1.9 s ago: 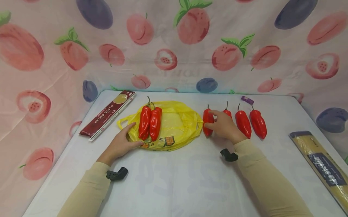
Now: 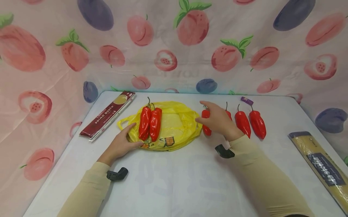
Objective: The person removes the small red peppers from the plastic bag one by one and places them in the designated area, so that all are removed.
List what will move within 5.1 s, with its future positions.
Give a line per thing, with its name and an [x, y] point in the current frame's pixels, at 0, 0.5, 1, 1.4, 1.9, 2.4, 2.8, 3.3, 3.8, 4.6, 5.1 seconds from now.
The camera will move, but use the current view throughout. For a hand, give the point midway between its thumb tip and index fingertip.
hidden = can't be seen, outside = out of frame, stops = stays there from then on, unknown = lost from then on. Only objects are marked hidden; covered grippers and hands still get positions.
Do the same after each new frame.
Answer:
small red pepper: [156, 124] [156, 124] [156, 124] [156, 124] [155, 123] [155, 122] [159, 121] [165, 122] [169, 120] [180, 114] [187, 113]
right hand: [198, 111] [177, 116] [161, 123] [155, 124] [152, 124] [153, 124] [158, 123] [161, 123] [165, 120] [177, 114] [185, 113]

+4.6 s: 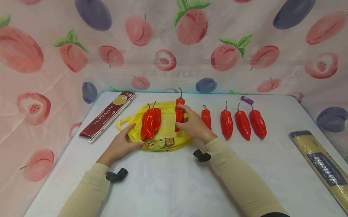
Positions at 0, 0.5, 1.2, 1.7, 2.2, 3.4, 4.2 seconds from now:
small red pepper: [179, 114] [187, 113] [204, 110] [216, 111] [230, 112] [261, 126] [266, 144]
right hand: [177, 115] [185, 113] [202, 112] [215, 114] [228, 115] [260, 128] [266, 146]

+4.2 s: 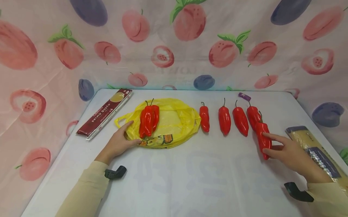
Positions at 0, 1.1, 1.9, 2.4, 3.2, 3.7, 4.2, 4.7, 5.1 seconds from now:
small red pepper: [264, 140] [260, 147] [259, 144] stops
right hand: [263, 142] [261, 148] [259, 144] [259, 143] [261, 142] [264, 134] [238, 119] [200, 113] [175, 110]

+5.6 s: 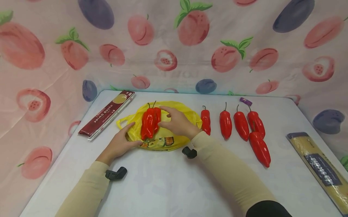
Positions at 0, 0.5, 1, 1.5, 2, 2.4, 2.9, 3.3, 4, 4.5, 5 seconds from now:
small red pepper: [150, 123] [150, 123] [150, 123] [150, 122] [151, 119] [156, 115] [166, 111] [177, 109] [189, 107] [196, 108] [209, 112]
right hand: [160, 115] [151, 117] [147, 119] [150, 119] [152, 118] [156, 114] [167, 109] [176, 106] [190, 106] [197, 108] [211, 112]

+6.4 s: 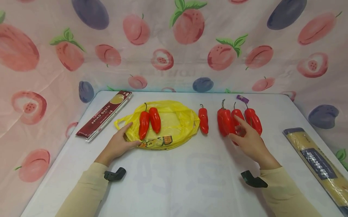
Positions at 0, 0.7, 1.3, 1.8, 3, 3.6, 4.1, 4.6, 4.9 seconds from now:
small red pepper: [227, 124] [235, 132] [236, 137] [236, 140] [236, 139] stops
right hand: [232, 125] [236, 131] [236, 137] [236, 140] [237, 139] [238, 138] [239, 136] [228, 130] [216, 128]

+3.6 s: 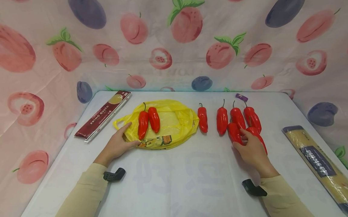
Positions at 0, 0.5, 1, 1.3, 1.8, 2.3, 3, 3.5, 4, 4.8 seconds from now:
right hand: [237, 136] [238, 135] [228, 128] [215, 127] [195, 124] [169, 122] [159, 120] [155, 121] [154, 120] [152, 122]

